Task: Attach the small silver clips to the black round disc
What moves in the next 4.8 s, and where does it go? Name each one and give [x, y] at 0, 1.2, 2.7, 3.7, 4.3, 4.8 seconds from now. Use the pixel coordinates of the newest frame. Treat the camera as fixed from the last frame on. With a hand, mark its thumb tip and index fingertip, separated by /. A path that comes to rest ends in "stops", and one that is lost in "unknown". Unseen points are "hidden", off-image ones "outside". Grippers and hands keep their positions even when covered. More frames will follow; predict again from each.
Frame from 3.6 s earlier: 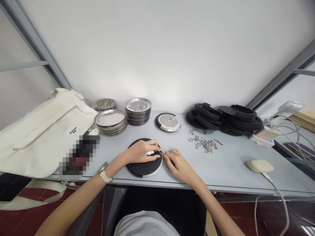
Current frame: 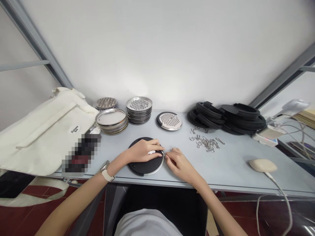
right hand: [167, 157]/[170, 165] [166, 156]/[170, 164] [165, 158]/[171, 167] [166, 157]/[170, 166] [166, 158]/[171, 166] [167, 157]/[167, 159]

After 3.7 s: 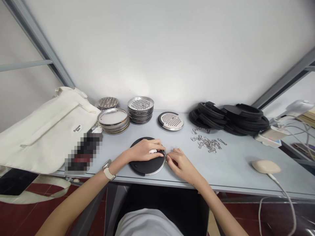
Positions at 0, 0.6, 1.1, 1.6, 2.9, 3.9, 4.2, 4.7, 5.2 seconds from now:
right hand: [168, 157]/[172, 166] [168, 158]/[173, 166] [169, 157]/[169, 159] [167, 158]/[170, 162] [170, 158]/[173, 165] [171, 154]/[173, 160] [171, 154]/[173, 160] [172, 154]/[172, 159] [171, 154]/[171, 158]

